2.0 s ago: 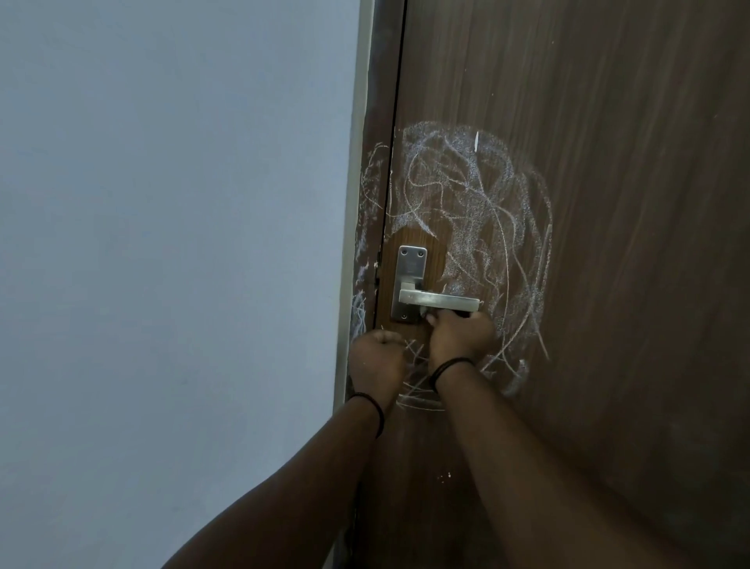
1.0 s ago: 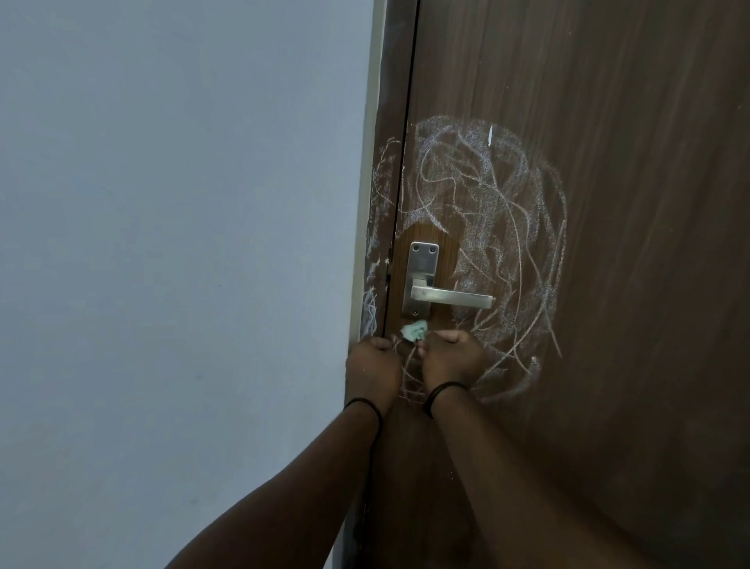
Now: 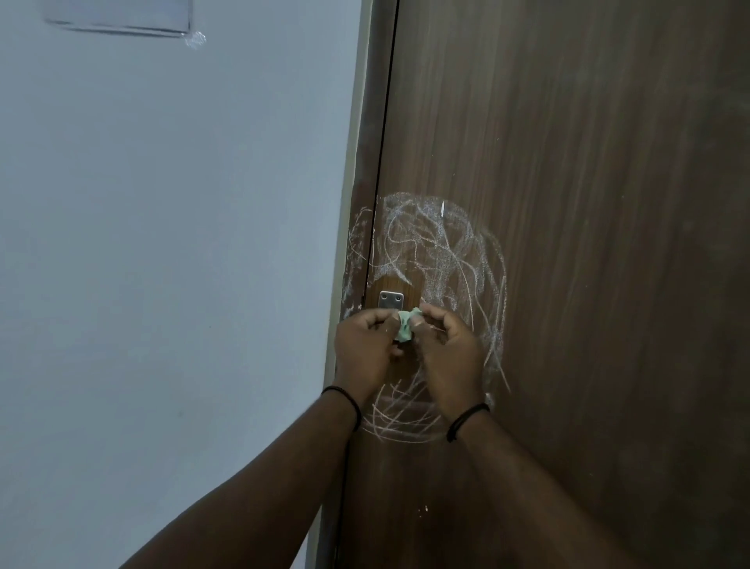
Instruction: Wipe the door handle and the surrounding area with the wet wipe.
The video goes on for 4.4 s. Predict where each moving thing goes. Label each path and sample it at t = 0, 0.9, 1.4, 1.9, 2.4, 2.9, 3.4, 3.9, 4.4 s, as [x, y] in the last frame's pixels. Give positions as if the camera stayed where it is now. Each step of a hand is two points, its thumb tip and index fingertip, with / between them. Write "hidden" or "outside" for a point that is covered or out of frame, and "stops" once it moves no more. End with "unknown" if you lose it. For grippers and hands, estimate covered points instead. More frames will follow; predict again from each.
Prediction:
light green wet wipe: [405, 324] [363, 292] [401, 285] [392, 280] [403, 277] [411, 320] [411, 323] [396, 311] [391, 324]
left hand: [394, 318]/[401, 317] [378, 332]/[375, 302] [374, 321]/[371, 282] [372, 309]/[377, 269] [379, 313]/[385, 285] [384, 329]/[386, 294] [382, 323]/[385, 289] [371, 333]/[379, 341] [374, 337]/[384, 343]
right hand: [417, 320]/[420, 305] [373, 288]/[377, 294] [411, 286]/[406, 292] [401, 278]/[401, 286] [410, 275]/[410, 280] [414, 317]/[421, 325] [417, 321]/[421, 328] [399, 311]/[401, 312] [404, 325]/[391, 324]

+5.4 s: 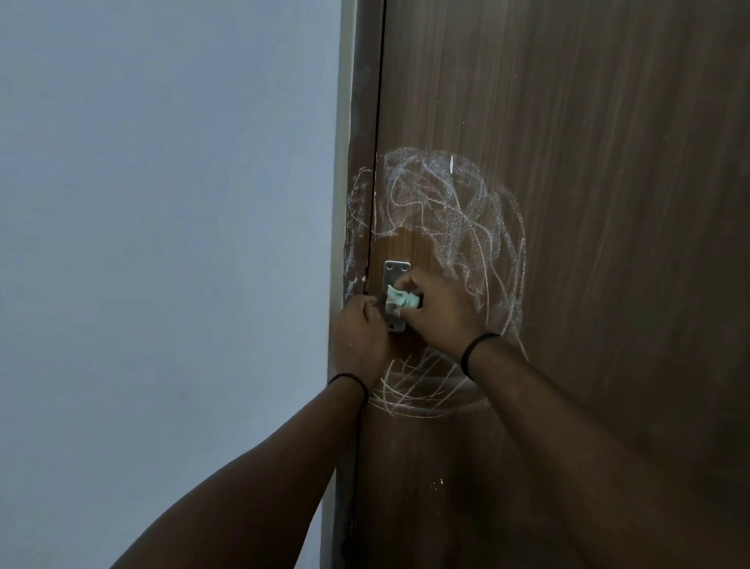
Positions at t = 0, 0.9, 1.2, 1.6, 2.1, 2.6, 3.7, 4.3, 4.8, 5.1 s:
light green wet wipe: [401, 299] [451, 294] [428, 283] [401, 228] [394, 234] [380, 229] [421, 213] [404, 224] [399, 221] [374, 209]
left hand: [365, 303]/[381, 301] [375, 298]/[380, 293] [372, 292]/[378, 279] [371, 277]/[374, 258] [388, 296]/[381, 272] [387, 294]/[393, 259] [391, 275]/[396, 238] [401, 267]/[395, 232] stops
right hand: [395, 313]/[398, 293] [451, 301]/[451, 295] [446, 285]/[421, 274] [406, 231]/[403, 220] [407, 234]/[406, 235] [382, 233]/[384, 230] [435, 205]/[425, 206] [414, 225]/[410, 225] [411, 216]/[403, 217] [384, 208]/[374, 207]

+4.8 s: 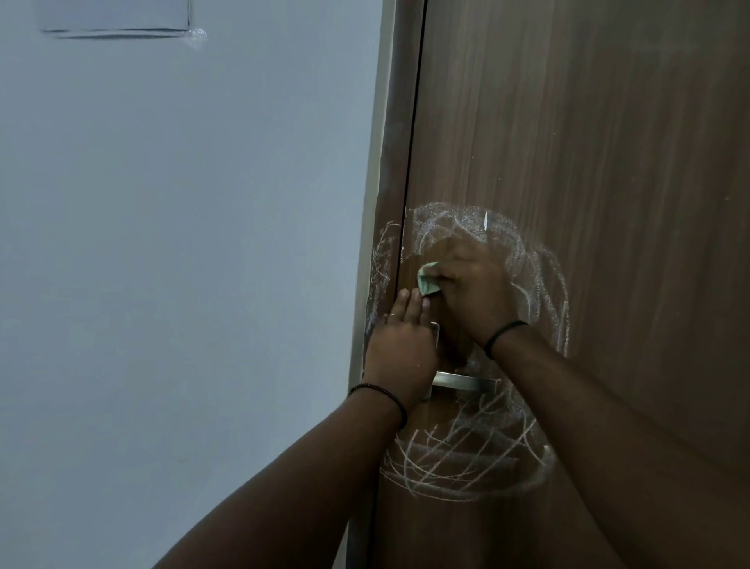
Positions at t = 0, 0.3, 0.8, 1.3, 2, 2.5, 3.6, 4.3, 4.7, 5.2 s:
light green wet wipe: [428, 279] [402, 266] [414, 263] [424, 237] [438, 197] [460, 207] [502, 241] [520, 228] [523, 192] [482, 186]
left hand: [426, 332]/[421, 291] [424, 332]/[425, 294] [420, 334]/[424, 292] [417, 335]/[424, 292] [420, 331]/[424, 292] [421, 330]/[426, 291] [425, 331]/[424, 292] [431, 336]/[425, 293] [434, 311]/[430, 268] [430, 319]/[434, 276]
right hand: [442, 275]/[432, 275] [413, 265]/[401, 263] [431, 261]/[421, 259] [437, 229]/[430, 227] [443, 233]/[433, 213] [442, 263]/[452, 220] [486, 292]/[499, 248] [480, 277]/[505, 235] [479, 239]/[511, 200] [463, 229]/[477, 186]

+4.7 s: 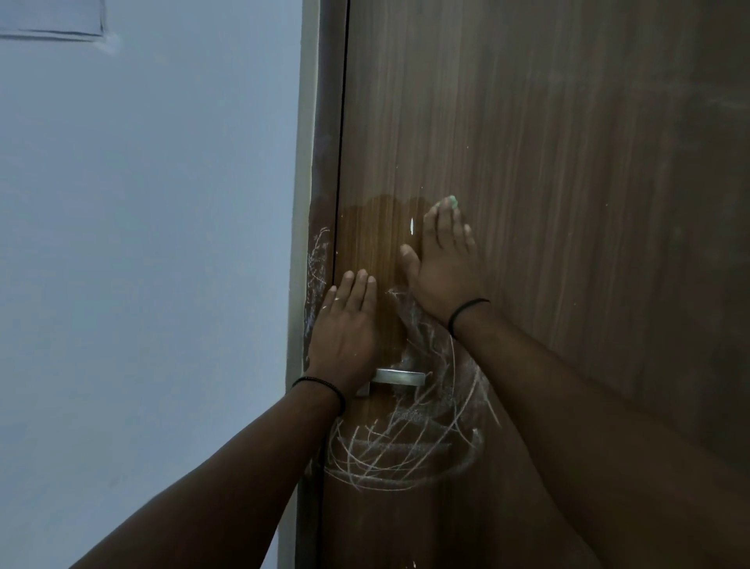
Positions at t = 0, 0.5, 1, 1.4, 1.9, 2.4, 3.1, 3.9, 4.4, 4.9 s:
light green wet wipe: [449, 203] [412, 197] [434, 258] [442, 279] [481, 261] [475, 276] [507, 307] [427, 323] [422, 331] [432, 346]
left hand: [373, 317]/[369, 276] [371, 325]/[373, 283] [374, 337]/[375, 297] [373, 341]/[373, 304] [402, 331]/[400, 292] [398, 336]/[399, 298] [395, 344]/[394, 308] [390, 348]/[392, 314] stops
right hand: [412, 247]/[440, 210] [396, 238]/[409, 198] [414, 307]/[424, 266] [439, 327]/[438, 286] [469, 299]/[482, 260] [450, 319]/[468, 280] [486, 340]/[508, 305] [426, 348]/[427, 323] [432, 332]/[425, 322] [437, 347]/[431, 346]

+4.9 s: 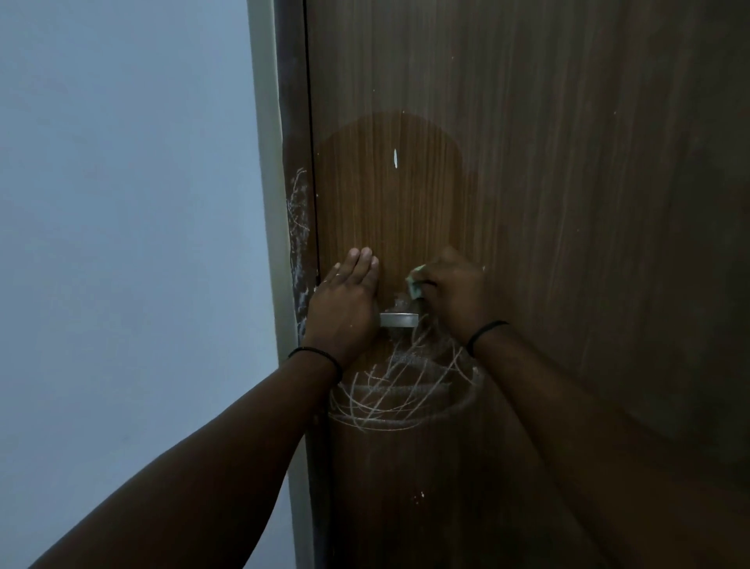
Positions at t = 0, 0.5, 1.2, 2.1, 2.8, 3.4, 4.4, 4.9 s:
light green wet wipe: [416, 280] [463, 276] [468, 322] [438, 318] hidden hidden hidden hidden
left hand: [368, 287]/[372, 254] [370, 289]/[372, 253] [371, 294]/[372, 256] [434, 371]/[437, 327] [425, 360]/[416, 318] [436, 349]/[409, 312] [440, 370]/[418, 332] [467, 366]/[448, 325]
right hand: [421, 281]/[415, 281] [473, 270]/[469, 271] [483, 320]/[474, 318] [461, 318]/[451, 306] [469, 248]/[448, 255] [444, 221]/[436, 255] [439, 202]/[434, 265] [442, 206]/[435, 264]

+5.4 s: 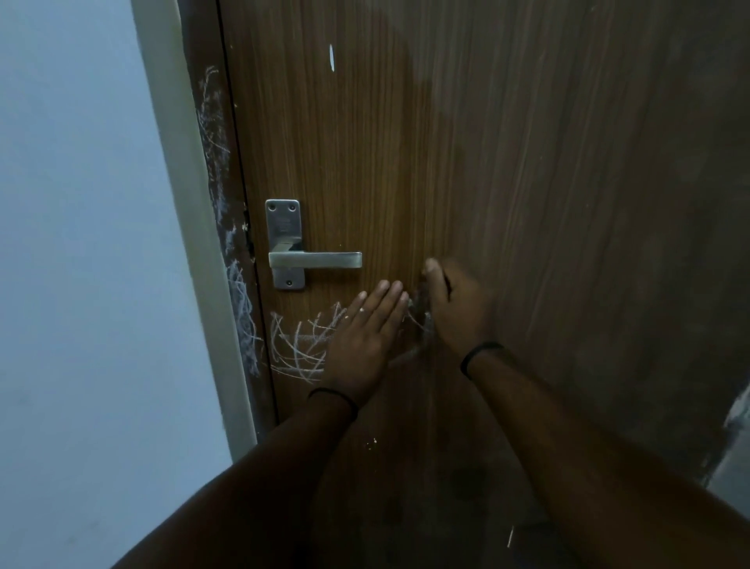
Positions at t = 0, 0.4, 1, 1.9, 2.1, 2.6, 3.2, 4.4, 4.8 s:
light green wet wipe: hidden [391, 307] [423, 294] [422, 324] [423, 303] [432, 289] [384, 343] [385, 364] [346, 356]
left hand: [387, 333]/[399, 293] [386, 309]/[383, 303] [407, 306]/[404, 294] [418, 335]/[415, 329] [421, 319]/[414, 311] [412, 305]/[409, 299] [350, 316]/[334, 332] [337, 326]/[311, 354] [326, 364]/[303, 387]
right hand: [433, 263]/[426, 283] [407, 312]/[401, 303] [440, 296]/[442, 298] [435, 329]/[433, 336] [435, 310]/[432, 310] [450, 296]/[444, 295] [398, 350]/[396, 346] [392, 373]/[389, 367] [354, 360]/[349, 359]

